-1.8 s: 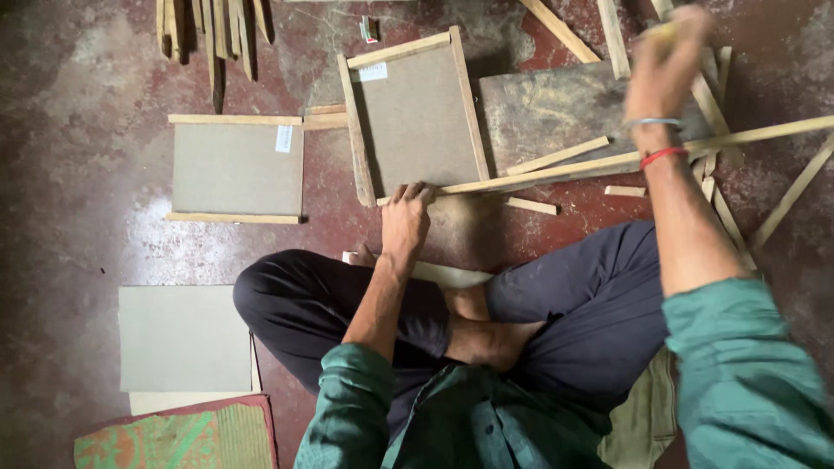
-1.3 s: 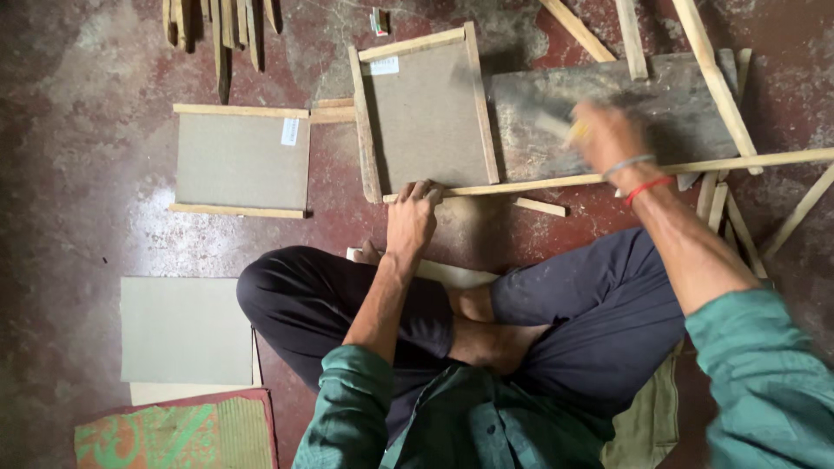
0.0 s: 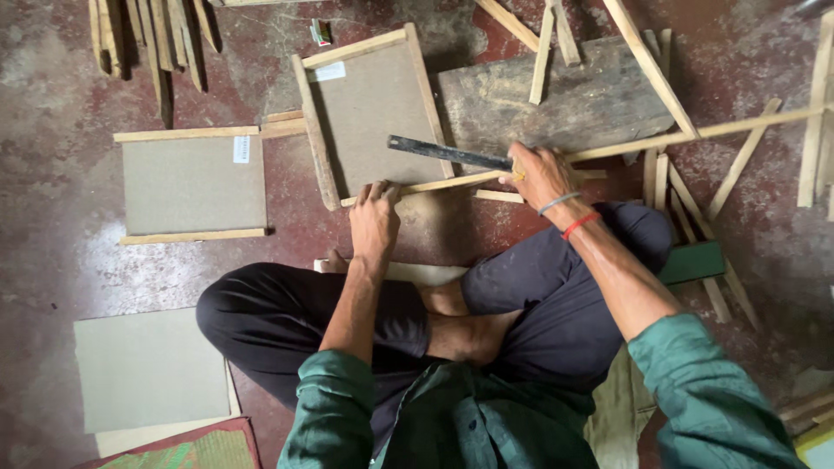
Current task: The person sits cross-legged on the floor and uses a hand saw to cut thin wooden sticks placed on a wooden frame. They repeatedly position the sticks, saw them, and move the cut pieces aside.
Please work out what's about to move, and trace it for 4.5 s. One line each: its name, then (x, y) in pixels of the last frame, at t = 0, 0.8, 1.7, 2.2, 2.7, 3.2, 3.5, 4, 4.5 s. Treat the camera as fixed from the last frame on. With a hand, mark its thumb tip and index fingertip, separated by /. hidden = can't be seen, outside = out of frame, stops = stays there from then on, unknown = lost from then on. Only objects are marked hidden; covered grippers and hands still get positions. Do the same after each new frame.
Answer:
hand saw with wooden handle: (472, 159) (420, 150) (433, 150) (449, 173) (444, 163) (442, 163) (453, 193) (528, 277) (550, 262)
long thin wooden stick: (586, 155) (568, 154) (557, 161) (538, 153) (521, 150) (522, 152) (536, 145) (549, 144) (568, 149)
left hand: (386, 203)/(398, 188) (389, 206)/(397, 191) (421, 192)/(426, 186) (413, 190)/(414, 180) (411, 183)/(412, 171) (421, 185)/(422, 171) (419, 184)/(423, 168) (423, 178)/(424, 170) (430, 190)/(432, 182)
right hand: (498, 181)/(514, 158) (452, 185)/(464, 165) (458, 186)/(472, 166) (447, 197)/(452, 194) (448, 192)/(456, 187) (451, 194)/(456, 175) (457, 224)/(465, 207) (509, 302)/(514, 296) (527, 294)/(533, 262)

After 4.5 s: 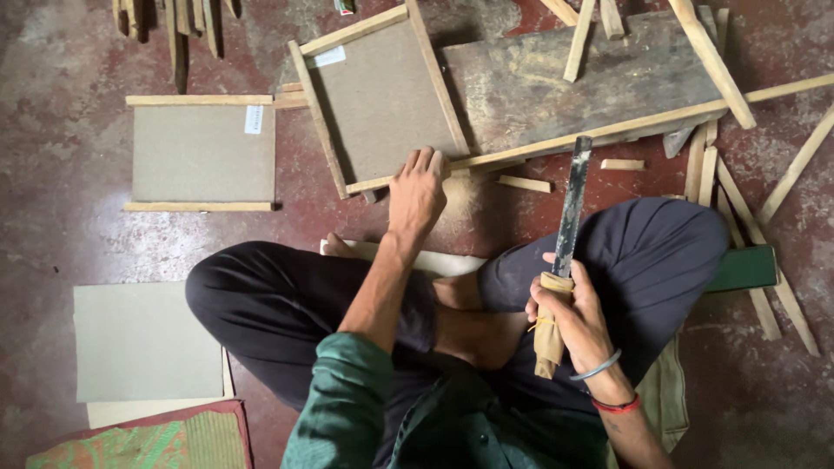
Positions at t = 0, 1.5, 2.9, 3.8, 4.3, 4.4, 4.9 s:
hand saw with wooden handle: (563, 257) (452, 104) (463, 116) stops
long thin wooden stick: (592, 134) (531, 77) (550, 94) (562, 97) (575, 92) (575, 93) (566, 88)
board with three-sided wooden frame: (379, 99) (354, 100) stops
left hand: (438, 173)/(440, 164) (409, 129)/(412, 111) (439, 125)/(426, 116) (444, 122)/(427, 130) (448, 123)/(427, 133) (450, 123)/(427, 133) (442, 128)/(437, 117)
right hand: (536, 290)/(545, 255) (452, 141)/(464, 119) (463, 162)/(479, 152) (462, 167)/(475, 158) (465, 168)/(479, 160) (463, 164)/(477, 156) (461, 159)/(477, 148)

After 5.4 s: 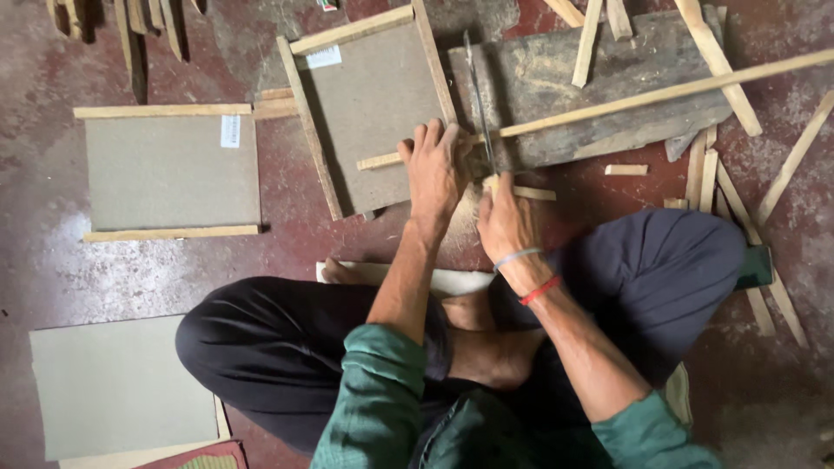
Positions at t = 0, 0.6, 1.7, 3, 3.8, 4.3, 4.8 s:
hand saw with wooden handle: (485, 137) (485, 139) (482, 109) (482, 120) (486, 137) (482, 116) (487, 180)
long thin wooden stick: (594, 111) (595, 110) (579, 110) (582, 115) (574, 114) (573, 122) (576, 130)
left hand: (465, 144)/(460, 132) (464, 144)/(459, 132) (467, 142)/(460, 130) (460, 141)/(454, 120) (464, 147)/(456, 124) (471, 154)/(457, 130) (461, 146)/(454, 116)
right hand: (483, 188)/(495, 179) (480, 188)/(494, 172) (484, 158)/(496, 147) (485, 162)/(493, 145) (484, 174)/(492, 157) (482, 166)/(487, 160) (479, 191)/(486, 156)

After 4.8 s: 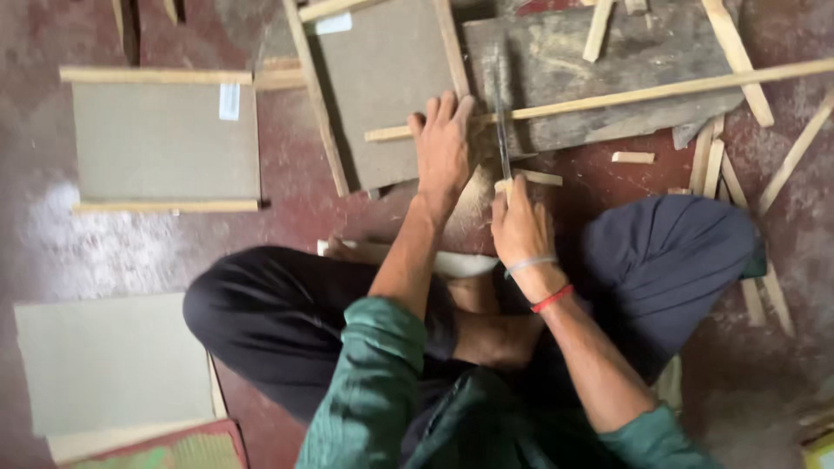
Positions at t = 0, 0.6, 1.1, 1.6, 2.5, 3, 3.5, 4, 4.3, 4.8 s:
hand saw with wooden handle: (504, 150) (497, 124) (505, 92) (499, 96) (499, 92) (502, 142) (496, 91) (505, 156) (506, 139) (500, 108)
long thin wooden stick: (599, 100) (604, 92) (597, 93) (603, 80) (598, 91) (600, 100) (591, 95) (595, 109) (594, 93) (598, 93)
left hand: (477, 113)/(471, 80) (479, 119)/(468, 89) (471, 124)/(469, 93) (485, 118)/(472, 96) (479, 126)/(467, 98) (481, 115)/(472, 91) (488, 134)/(470, 95) (484, 121)/(471, 85) (471, 113)/(469, 90) (475, 116)/(469, 92)
right hand: (496, 160)/(504, 124) (496, 173)/(500, 154) (496, 144)/(502, 138) (496, 147)/(501, 137) (496, 156)/(502, 152) (495, 168)/(503, 148) (490, 143)/(499, 139) (495, 168)/(502, 150) (499, 172)/(516, 164) (499, 155)/(510, 152)

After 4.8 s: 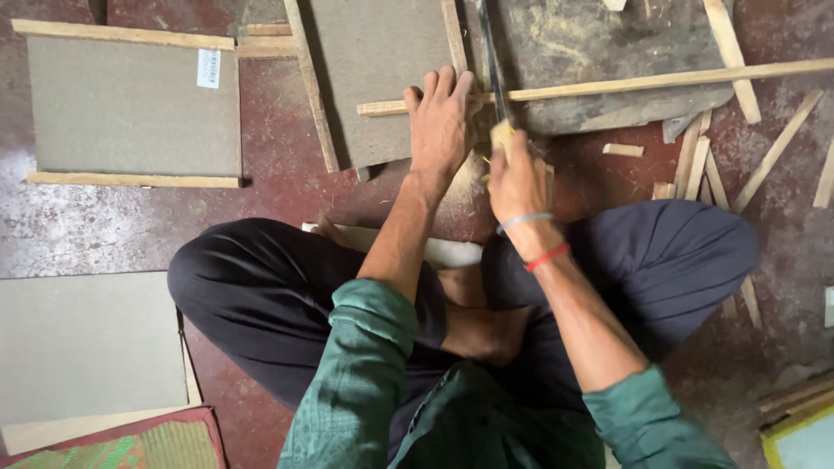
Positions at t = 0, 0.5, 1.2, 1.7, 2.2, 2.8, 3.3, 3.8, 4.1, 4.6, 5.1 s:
hand saw with wooden handle: (498, 98) (497, 114) (502, 130) (498, 73) (500, 81) (499, 90) (509, 115) (504, 113) (501, 111) (500, 95) (501, 135)
long thin wooden stick: (596, 89) (595, 81) (598, 91) (592, 68) (588, 86) (582, 94) (592, 102) (589, 92) (586, 90) (581, 98) (584, 97)
left hand: (471, 104)/(466, 79) (462, 110)/(466, 78) (473, 97)/(469, 61) (485, 112)/(472, 71) (482, 124)/(473, 89) (474, 124)/(471, 89) (472, 107)/(473, 76) (476, 119)/(475, 74) (476, 119)/(473, 79) (481, 127)/(472, 87) (466, 116)/(468, 72)
right hand: (494, 146)/(505, 143) (494, 168)/(508, 158) (493, 157)/(501, 125) (492, 128)/(511, 109) (493, 146)/(502, 132) (491, 156)/(499, 132) (494, 163)/(510, 134) (497, 153)/(513, 126) (492, 153)/(512, 119) (493, 152)/(501, 133) (491, 176)/(505, 154)

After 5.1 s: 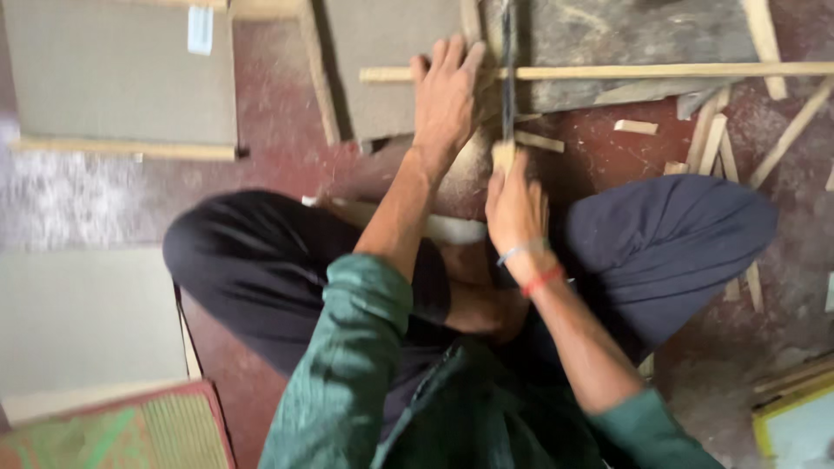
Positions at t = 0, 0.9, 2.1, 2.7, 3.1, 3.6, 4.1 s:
hand saw with wooden handle: (508, 111) (505, 119) (502, 65) (501, 70) (501, 75) (499, 78) (493, 75)
long thin wooden stick: (597, 72) (594, 86) (612, 65) (594, 65) (592, 59) (585, 71) (639, 50)
left hand: (472, 90)/(476, 42) (483, 90)/(480, 51) (479, 104)/(471, 70) (476, 103)/(471, 68) (477, 104)/(471, 52) (469, 98)/(465, 56) (465, 91)/(459, 46)
right hand: (496, 154)/(511, 131) (494, 162)/(510, 126) (490, 140)/(507, 121) (489, 137)/(497, 122) (491, 138)/(504, 115) (486, 135)/(501, 110) (479, 126)/(494, 105)

